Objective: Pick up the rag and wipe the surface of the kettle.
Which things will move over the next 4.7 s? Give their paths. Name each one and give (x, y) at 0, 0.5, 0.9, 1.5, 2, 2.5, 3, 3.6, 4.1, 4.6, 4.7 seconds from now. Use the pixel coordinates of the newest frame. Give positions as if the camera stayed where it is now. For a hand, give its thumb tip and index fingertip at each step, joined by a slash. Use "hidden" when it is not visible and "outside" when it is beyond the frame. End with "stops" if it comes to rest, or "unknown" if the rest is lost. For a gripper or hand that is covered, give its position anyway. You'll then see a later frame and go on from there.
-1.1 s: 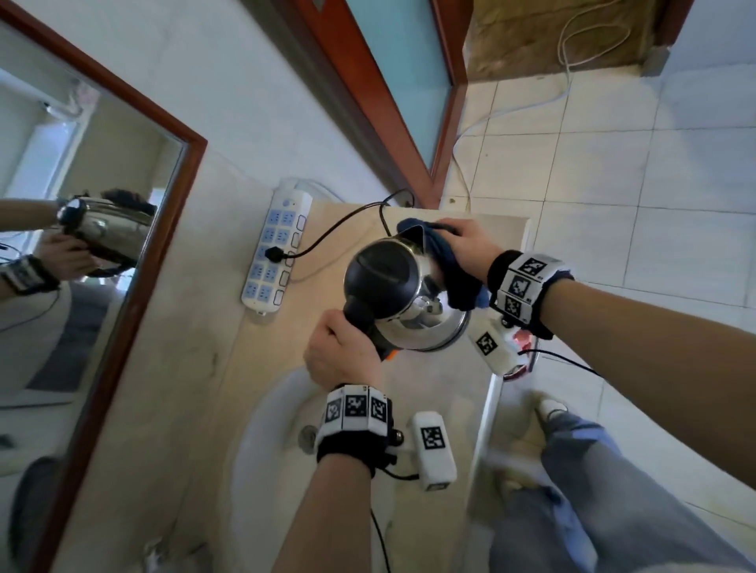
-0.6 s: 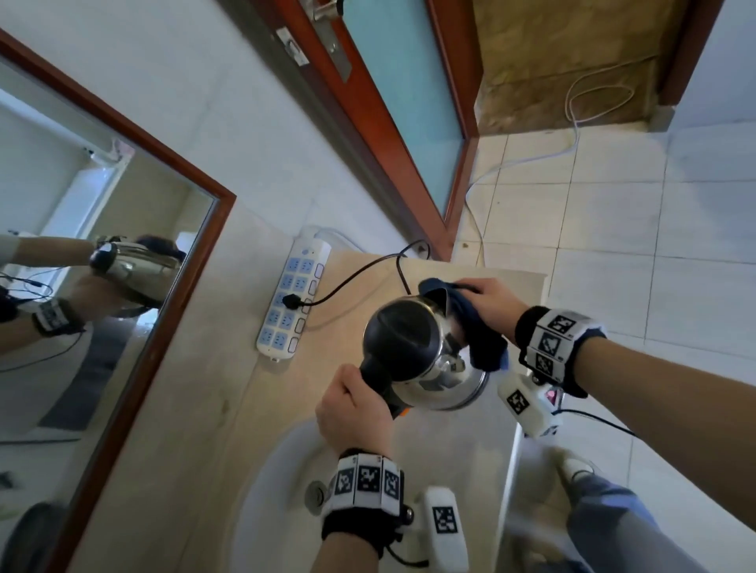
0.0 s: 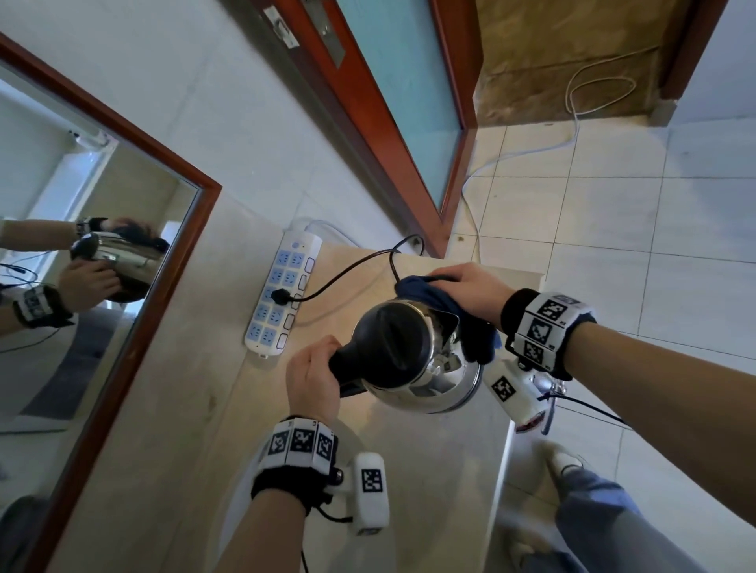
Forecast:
stainless steel electric kettle: (413, 357) (413, 358) (412, 359) (414, 358) (411, 352) (406, 349) (401, 346) (406, 349) (419, 356) stops
dark blue rag: (455, 312) (432, 304) (430, 305) (440, 308) (457, 327) (453, 335) (442, 351) (476, 379) (468, 310) (243, 198) (183, 227)
left hand: (330, 344)/(341, 366) (344, 322)/(343, 322) (342, 305)/(349, 323) (345, 320)/(343, 322) (326, 382)/(328, 356) (339, 391)/(332, 372) (368, 412)/(356, 388) (364, 408)/(353, 387) (329, 389)/(342, 417) (78, 393)/(89, 393) (13, 426)/(28, 422)
right hand: (427, 282)/(416, 284) (403, 278)/(394, 286) (393, 287)/(387, 298) (409, 280)/(400, 288) (442, 293)/(427, 288) (453, 308)/(443, 287) (449, 341)/(452, 299) (483, 388)/(482, 349) (481, 310)/(473, 279) (236, 180)/(238, 159) (167, 200)/(170, 187)

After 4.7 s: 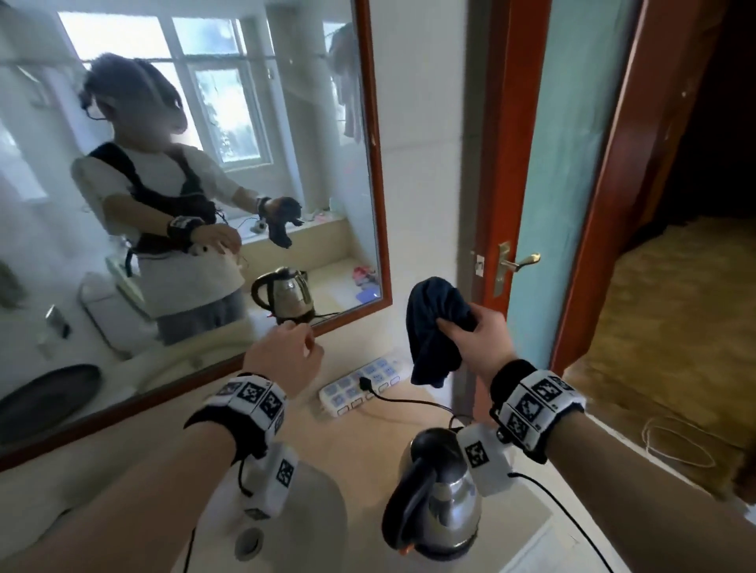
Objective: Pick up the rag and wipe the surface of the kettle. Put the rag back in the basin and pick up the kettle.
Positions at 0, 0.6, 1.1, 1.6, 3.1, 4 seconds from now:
dark blue rag: (433, 330) (165, 380) outside outside hidden hidden
left hand: (318, 341)/(312, 343) (2, 458)/(5, 453) outside outside (189, 422)/(194, 380) (363, 500)/(341, 506)
right hand: (440, 320)/(440, 316) (167, 368)/(168, 354) outside outside (239, 374)/(255, 357) outside/(398, 542)

